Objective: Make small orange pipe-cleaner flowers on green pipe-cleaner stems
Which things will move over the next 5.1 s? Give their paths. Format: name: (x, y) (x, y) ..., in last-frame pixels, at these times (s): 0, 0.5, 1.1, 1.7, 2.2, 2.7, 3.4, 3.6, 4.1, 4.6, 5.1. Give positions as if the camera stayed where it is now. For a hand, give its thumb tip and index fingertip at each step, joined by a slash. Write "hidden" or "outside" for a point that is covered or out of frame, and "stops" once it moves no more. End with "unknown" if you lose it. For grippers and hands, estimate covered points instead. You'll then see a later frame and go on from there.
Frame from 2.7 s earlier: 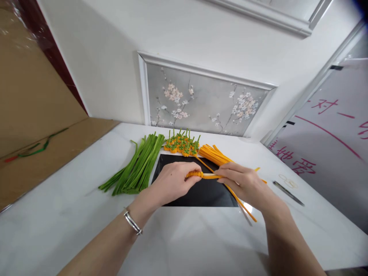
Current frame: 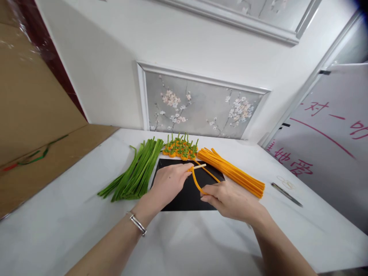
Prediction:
orange pipe cleaner: (194, 178) (198, 181) (208, 181) (202, 182) (206, 184) (210, 180) (202, 182) (201, 184) (207, 180) (204, 181) (201, 182)
flat wooden stick: (196, 167) (200, 176) (210, 191) (204, 171) (205, 181) (211, 189) (203, 173) (201, 174) (208, 183) (210, 181) (201, 174)
left hand: (189, 171)/(195, 168) (192, 178)/(197, 177) (204, 192)/(199, 194) (198, 175)/(203, 167) (197, 182)/(200, 181) (205, 189)/(201, 190) (198, 175)/(200, 173) (196, 176)/(197, 175) (199, 183)/(200, 185) (201, 181)/(207, 178) (196, 176)/(197, 178)
right hand: (205, 195)/(213, 205) (210, 182)/(209, 186) (216, 164)/(216, 170) (207, 200)/(220, 207) (218, 182)/(216, 194) (216, 168)/(216, 175) (210, 199)/(219, 207) (211, 203)/(223, 211) (214, 172)/(212, 178) (213, 178)/(213, 187) (208, 194)/(220, 204)

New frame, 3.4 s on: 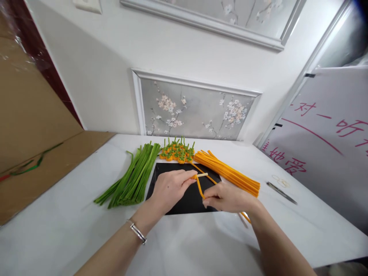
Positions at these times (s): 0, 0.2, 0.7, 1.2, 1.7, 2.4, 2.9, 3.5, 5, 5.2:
orange pipe cleaner: (199, 185) (197, 187) (203, 182) (201, 183) (197, 185) (204, 184) (201, 182) (196, 179) (197, 180) (195, 177)
flat wooden stick: (199, 176) (198, 177) (205, 186) (206, 183) (198, 177) (205, 189) (206, 181) (198, 174) (199, 176) (196, 173)
left hand: (194, 178)/(196, 176) (192, 180)/(194, 178) (195, 186)/(197, 188) (197, 184)/(203, 181) (192, 179)/(194, 181) (200, 190)/(199, 190) (198, 183)/(203, 178) (191, 177)/(194, 175) (192, 178)/(197, 178) (191, 176)/(194, 176)
right hand: (207, 201)/(216, 209) (207, 205)/(219, 212) (209, 174)/(208, 181) (209, 180)/(210, 189) (205, 197)/(216, 206) (209, 172)/(210, 178) (205, 180)/(214, 192) (204, 185)/(209, 196) (200, 187)/(210, 199) (201, 182)/(207, 190)

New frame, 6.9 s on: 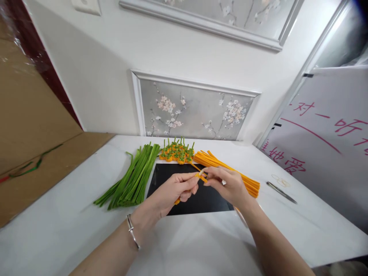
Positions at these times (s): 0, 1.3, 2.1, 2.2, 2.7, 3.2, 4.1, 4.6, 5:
orange pipe cleaner: (197, 179) (201, 183) (196, 181) (196, 181) (192, 188) (197, 192) (208, 178) stops
flat wooden stick: (196, 179) (200, 183) (195, 186) (195, 186) (192, 188) (197, 192) (207, 178) stops
left hand: (201, 178)/(199, 189) (203, 185)/(199, 199) (203, 182)/(206, 180) (202, 182)/(206, 180) (200, 175)/(202, 186) (206, 178)/(206, 193) (209, 184)/(207, 194) (208, 185)/(209, 191) (208, 184)/(211, 187)
right hand: (207, 180)/(203, 172) (203, 185)/(205, 184) (206, 178)/(205, 180) (206, 178)/(204, 181) (209, 175)/(203, 167) (207, 177)/(204, 181) (218, 170)/(213, 172) stops

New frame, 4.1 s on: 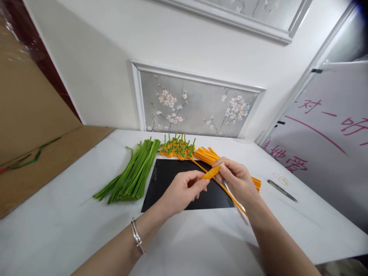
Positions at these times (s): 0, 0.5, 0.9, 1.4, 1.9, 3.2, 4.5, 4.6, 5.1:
left hand: (210, 181)/(208, 190) (209, 181)/(210, 187) (209, 181)/(211, 183) (203, 178)/(205, 177) (202, 176)/(205, 172) (203, 175)/(201, 178) (201, 175)/(201, 179) (201, 176)/(201, 179) (199, 179)/(201, 171)
right hand: (220, 167)/(214, 169) (221, 168)/(215, 170) (222, 168)/(215, 170) (224, 173)/(217, 176) (226, 172)/(221, 174) (210, 181)/(204, 178) (209, 180)/(203, 176) (209, 180)/(202, 177) (207, 181)/(201, 172)

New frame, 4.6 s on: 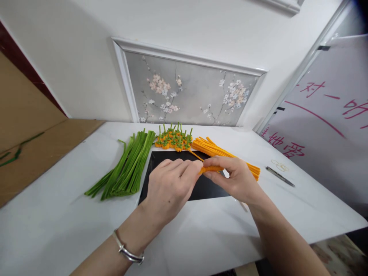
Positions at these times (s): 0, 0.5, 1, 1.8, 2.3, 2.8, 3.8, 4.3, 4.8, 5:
orange pipe cleaner: (209, 169) (202, 168) (198, 169) (197, 167) (197, 168) (197, 167) (195, 164) (196, 163) stops
left hand: (197, 168)/(197, 172) (196, 171)/(197, 163) (194, 172)/(198, 173) (193, 170)/(194, 172) (196, 171)/(194, 171) (188, 169)/(193, 170) (188, 172)/(191, 165) (188, 167)/(191, 161) (186, 166)/(189, 159) (181, 161)/(185, 161)
right hand: (206, 173)/(199, 169) (205, 173)/(198, 164) (204, 174)/(199, 161) (206, 169)/(199, 166) (208, 169)/(200, 166) (207, 169)/(199, 166) (213, 164)/(206, 162) stops

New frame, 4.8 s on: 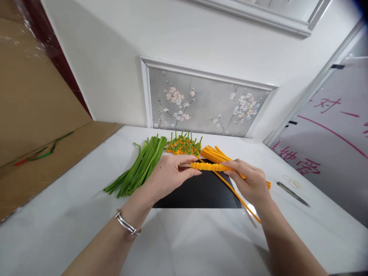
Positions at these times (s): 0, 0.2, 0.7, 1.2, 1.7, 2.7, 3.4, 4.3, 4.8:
orange pipe cleaner: (208, 166) (209, 166) (210, 169) (205, 174) (205, 173) (206, 173) (205, 174) (203, 176) (207, 179)
left hand: (199, 171)/(202, 164) (194, 165)/(198, 165) (200, 170)/(203, 168) (205, 177)/(203, 182) (205, 176)/(208, 168) (205, 177)/(206, 179) (206, 177)/(206, 177) (204, 179)/(208, 179) (197, 179)/(200, 185)
right hand: (227, 169)/(220, 167) (225, 169)/(219, 166) (220, 170)/(214, 166) (215, 176)/(208, 171) (217, 174)/(209, 170) (215, 173)/(210, 172) (215, 175)/(208, 172) (215, 178)/(209, 174) (212, 178)/(208, 180)

